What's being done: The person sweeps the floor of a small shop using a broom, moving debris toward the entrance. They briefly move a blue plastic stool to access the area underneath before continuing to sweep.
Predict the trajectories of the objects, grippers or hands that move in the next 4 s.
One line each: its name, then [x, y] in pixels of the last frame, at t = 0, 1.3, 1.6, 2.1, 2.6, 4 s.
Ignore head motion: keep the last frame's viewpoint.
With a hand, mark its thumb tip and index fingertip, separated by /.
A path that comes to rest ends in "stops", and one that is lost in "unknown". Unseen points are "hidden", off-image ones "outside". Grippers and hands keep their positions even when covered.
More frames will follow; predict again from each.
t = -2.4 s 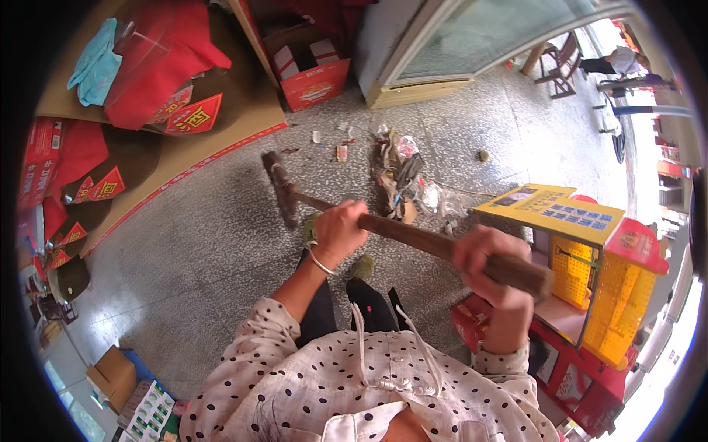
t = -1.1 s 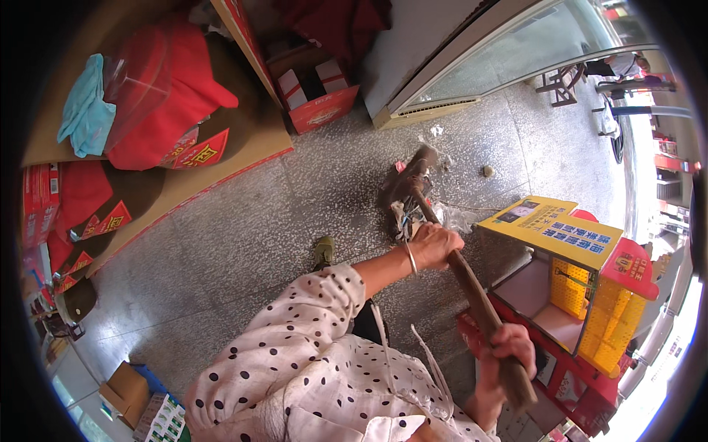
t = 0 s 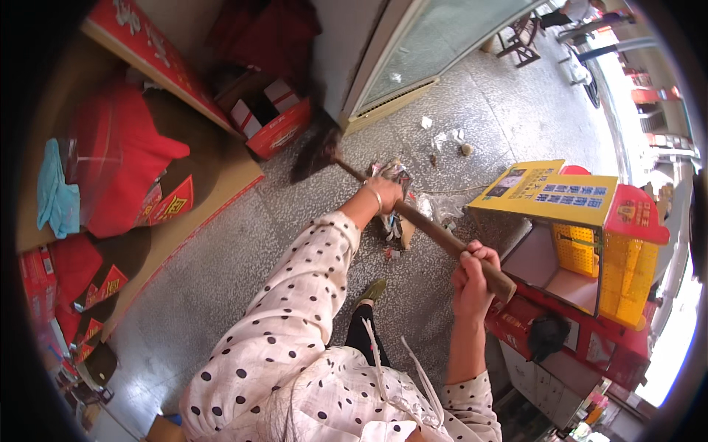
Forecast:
wooden-handled broom: [356, 176] [511, 137] [514, 87] [510, 97] [496, 81] [541, 131]
left hand: [386, 209]/[390, 206] [490, 191]/[490, 191] [495, 124]/[493, 125] [489, 132]/[490, 137] [482, 121]/[485, 121] [534, 168]/[541, 168]
right hand: [464, 256]/[476, 255] [532, 265]/[528, 246] [512, 152]/[509, 153] [531, 133]/[526, 139] [537, 140]/[528, 141] [576, 173]/[569, 179]

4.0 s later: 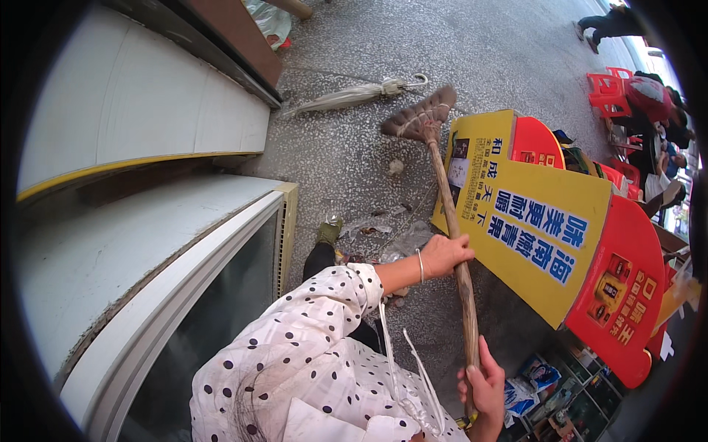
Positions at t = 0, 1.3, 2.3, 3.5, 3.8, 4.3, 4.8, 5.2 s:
wooden-handled broom: [442, 186] [446, 188] [444, 157] [439, 145] [437, 125] [382, 48] [414, 105] [424, 0]
folded white umbrella: [352, 96] [352, 96] [354, 103] [243, 171] [236, 183] [263, 166] stops
left hand: [454, 262]/[464, 256] [418, 243]/[435, 219] [360, 100]/[363, 91] [237, 170]/[231, 176] [240, 176]/[224, 194] [245, 188]/[226, 196] [315, 182]/[300, 171] [319, 178]/[305, 168]
right hand: [469, 365]/[480, 334] [464, 333]/[466, 308] [456, 241]/[457, 242] [464, 230]/[461, 233] [469, 210]/[470, 213] [425, 102]/[427, 92] [470, 161]/[464, 143] [448, 28]/[447, 18]

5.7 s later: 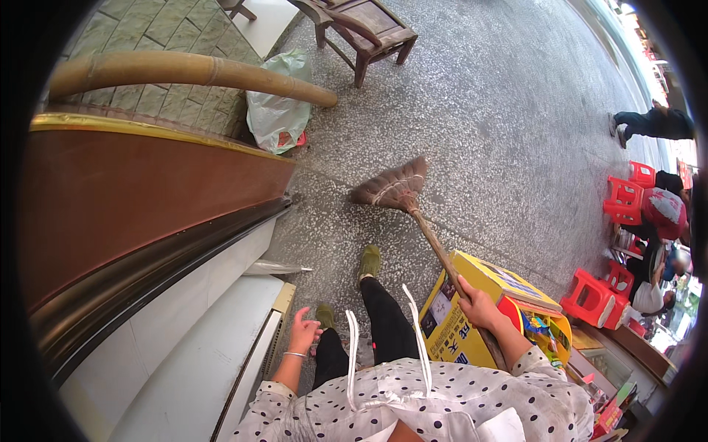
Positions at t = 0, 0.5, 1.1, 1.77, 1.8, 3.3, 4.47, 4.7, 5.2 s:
wooden-handled broom: [427, 232] [359, 215] [507, 204] [384, 290] [375, 282] [391, 427] outside outside outside
pile of litter: hidden hidden hidden hidden hidden [345, 375] [345, 375] [345, 375] [356, 436]
left hand: [316, 323]/[307, 309] [306, 333]/[297, 319] [313, 321]/[311, 309] [295, 331]/[291, 318] [296, 332]/[292, 319] [310, 430]/[308, 422] outside outside outside
right hand: [458, 298]/[459, 272] [402, 278]/[393, 252] [496, 235]/[504, 222] [388, 345]/[396, 324] [379, 331]/[386, 312] outside outside [397, 432]/[395, 434] outside

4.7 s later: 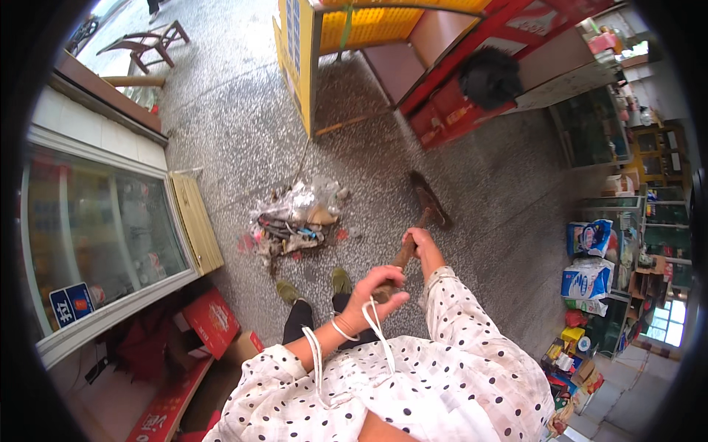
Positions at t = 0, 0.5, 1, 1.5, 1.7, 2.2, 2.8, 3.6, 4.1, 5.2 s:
wooden-handled broom: [416, 234] [311, 255] [336, 301] [239, 297] [230, 334] [230, 309] [220, 281] [262, 296] [383, 284] [330, 166]
pile of litter: [293, 223] [291, 225] [260, 288] [216, 299] [187, 339] [208, 289] [185, 250] [248, 157] stops
left hand: [402, 301]/[400, 281] [282, 373]/[209, 338] [301, 377]/[269, 334] [212, 384]/[179, 350] outside/[166, 416] [195, 374]/[203, 345] [239, 406]/[245, 393] [294, 406]/[311, 411] [320, 355]/[322, 345] [227, 171]/[229, 162]
right hand: [404, 231]/[403, 235] [280, 262]/[279, 265] [326, 282]/[325, 286] [238, 276]/[235, 275] [236, 309]/[234, 310] [232, 282]/[228, 288] [230, 268]/[228, 274] [270, 262]/[266, 271] [348, 262]/[343, 266] [294, 161]/[292, 170]

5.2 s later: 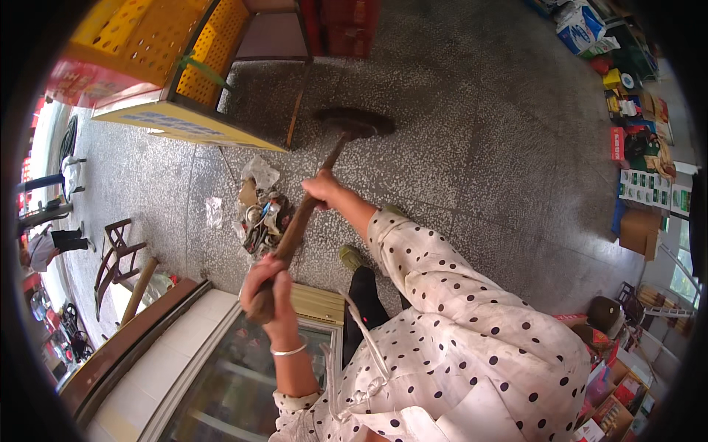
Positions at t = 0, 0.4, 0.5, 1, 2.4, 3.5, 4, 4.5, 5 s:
wooden-handled broom: [330, 164] [263, 287] [302, 280] [405, 208] [632, 268] [643, 287] [642, 299] [637, 307] [626, 329]
left hand: [279, 279]/[272, 273] outside/[223, 441] outside [509, 304]/[517, 294] unknown
right hand: [299, 188]/[306, 194] [238, 295]/[247, 308] [269, 288]/[277, 301] [374, 215]/[374, 223] [601, 285]/[602, 289] [633, 291]/[633, 293] [630, 306]/[631, 304] [620, 328]/[619, 325] [616, 320]/[616, 318]

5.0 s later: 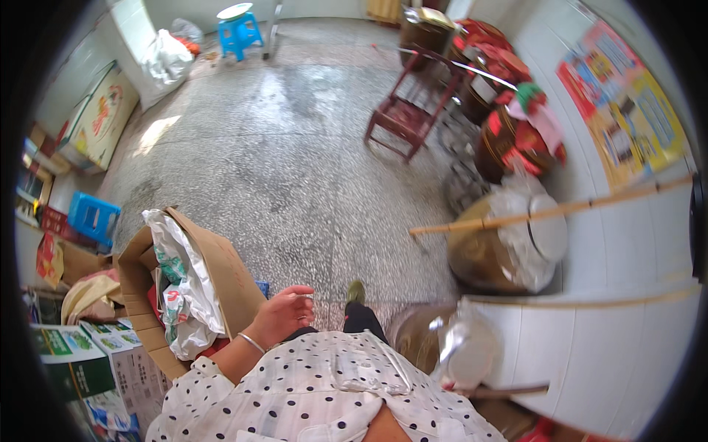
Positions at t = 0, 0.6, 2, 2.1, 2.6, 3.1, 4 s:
wooden-handled broom: [487, 392] hidden [318, 353] [318, 353] [318, 353] hidden hidden
white plastic bag with green print: [186, 285] [186, 285] [186, 285] [186, 285] [179, 283] [157, 240] [152, 285]
left hand: [295, 298]/[311, 293] [374, 124]/[368, 115] [128, 173]/[123, 175] [128, 185]/[124, 189] [167, 248]/[170, 254] [73, 99]/[65, 107] unknown
right hand: [457, 371]/[451, 370] [385, 114]/[383, 114] [181, 83]/[181, 84] [179, 87]/[179, 89] [125, 160]/[126, 157] [123, 212]/[126, 215] [151, 266]/[168, 285]

